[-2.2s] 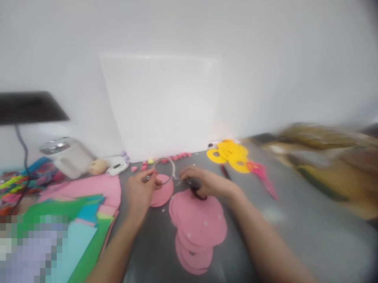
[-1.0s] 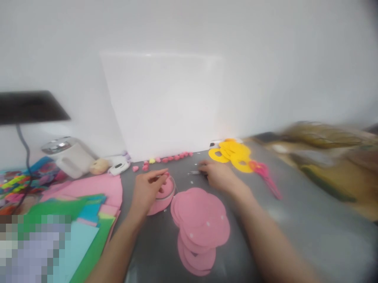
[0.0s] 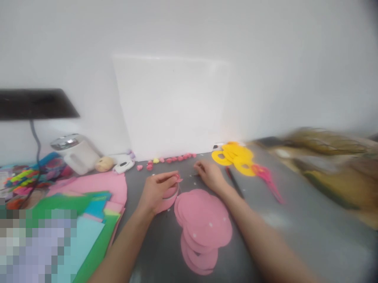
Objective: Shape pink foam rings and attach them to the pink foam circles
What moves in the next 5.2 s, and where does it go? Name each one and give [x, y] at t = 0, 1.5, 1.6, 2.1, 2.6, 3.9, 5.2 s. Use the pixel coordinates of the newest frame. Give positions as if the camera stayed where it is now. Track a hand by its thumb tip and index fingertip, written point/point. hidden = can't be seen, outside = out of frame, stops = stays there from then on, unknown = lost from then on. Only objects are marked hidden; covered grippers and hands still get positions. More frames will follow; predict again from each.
right hand: [196, 167]/[195, 170] [180, 180]/[180, 182] [179, 180]/[180, 183] [182, 172]/[180, 178] [185, 174]/[184, 177] [183, 173]/[183, 176] [182, 177]/[180, 181]

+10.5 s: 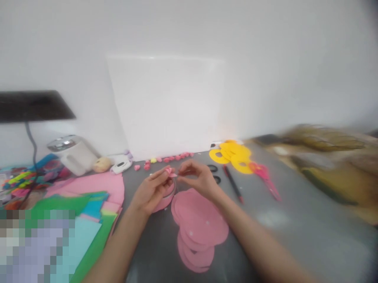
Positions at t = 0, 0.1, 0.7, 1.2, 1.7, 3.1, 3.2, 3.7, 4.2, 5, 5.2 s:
small rolled pink foam flower: [169, 171] [172, 171] [174, 171] [176, 174] [177, 180] [178, 173] [178, 173] [179, 172] [178, 172] [196, 153] [196, 153]
left hand: [170, 172]/[170, 170] [171, 173]/[172, 170] [174, 174]/[174, 171] [176, 177]/[176, 173] [180, 182]/[181, 181] [181, 177]/[180, 172] [181, 177]/[181, 172] [179, 176]/[181, 170] [177, 174]/[178, 172] [169, 172]/[171, 169] [168, 173]/[170, 169]
right hand: [178, 180]/[183, 174] [178, 179]/[181, 177] [180, 176]/[178, 178] [179, 178]/[181, 176] [179, 183]/[180, 180] [180, 176]/[180, 171] [180, 175]/[180, 171] [182, 172]/[181, 170] [183, 170]/[179, 172] [199, 154]/[198, 155] [199, 155]/[198, 157]

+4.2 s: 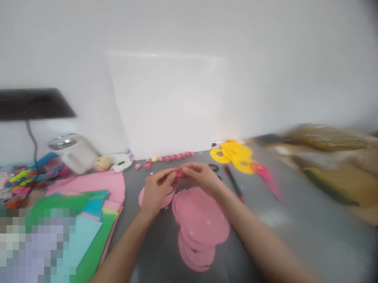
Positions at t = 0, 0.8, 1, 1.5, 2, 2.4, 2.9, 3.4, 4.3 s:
thin tape roll: hidden [164, 186] [164, 186] [164, 186] [164, 186] [158, 186] [154, 188] stops
small rolled pink foam flower: [180, 171] [197, 153] stops
pile of pink foam circles: [200, 227] [200, 227] [200, 227] [200, 227] [198, 227] [198, 215] [198, 216] [201, 217] [201, 216]
spiral-cut pink foam ring: hidden hidden hidden hidden [192, 207] [193, 200] [194, 199] [198, 198] [189, 175]
left hand: [177, 173]/[179, 171] [170, 171]/[171, 168] [169, 172]/[170, 168] [169, 174]/[170, 170] [165, 179]/[170, 176] [176, 186]/[177, 187] [178, 188]/[179, 184] [191, 217]/[194, 193] [182, 181]/[185, 185]
right hand: [184, 169]/[180, 171] [199, 154]/[198, 155] [199, 154]/[198, 157] [203, 153]/[200, 154] [214, 249]/[205, 197] [210, 242]/[205, 211] [202, 200]/[204, 190] [209, 189]/[203, 184] [199, 172]/[196, 172]

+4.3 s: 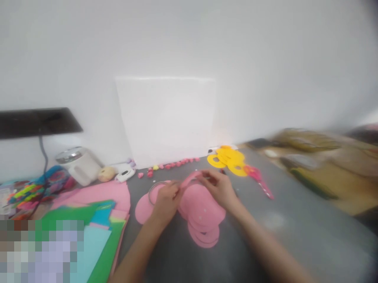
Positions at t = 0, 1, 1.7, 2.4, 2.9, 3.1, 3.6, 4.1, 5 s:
spiral-cut pink foam ring: [190, 181] [181, 199] stops
left hand: [185, 187]/[187, 190] [179, 181]/[179, 185] stops
right hand: [199, 177]/[197, 177] [180, 182]/[181, 185] [183, 177]/[180, 178] [183, 182]/[179, 178] [182, 180]/[180, 181] [182, 179]/[179, 181] [183, 179]/[181, 181] [183, 180]/[180, 175] [184, 178]/[181, 173]

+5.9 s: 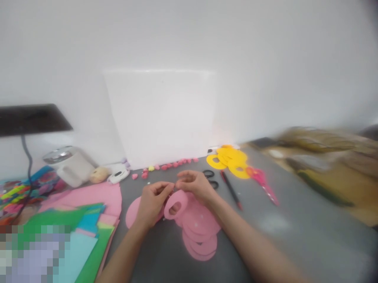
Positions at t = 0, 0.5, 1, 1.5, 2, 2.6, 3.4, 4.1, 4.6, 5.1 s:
spiral-cut pink foam ring: [176, 204] [183, 207] [187, 219] [188, 221] [185, 219] [183, 209] [180, 213] [178, 212] [177, 214] [180, 206]
left hand: [175, 185]/[175, 190] [178, 186]/[178, 198] [181, 192]/[179, 209] [185, 197]/[179, 215] [175, 186]/[172, 201] [174, 184]/[176, 190] stops
right hand: [177, 186]/[178, 178] [177, 194]/[179, 183] [176, 205]/[178, 188] [175, 217]/[175, 193] [175, 192]/[171, 186] [178, 185]/[178, 181] [178, 185]/[178, 178] [178, 185]/[177, 182] [177, 185]/[179, 183] [178, 184]/[180, 183]

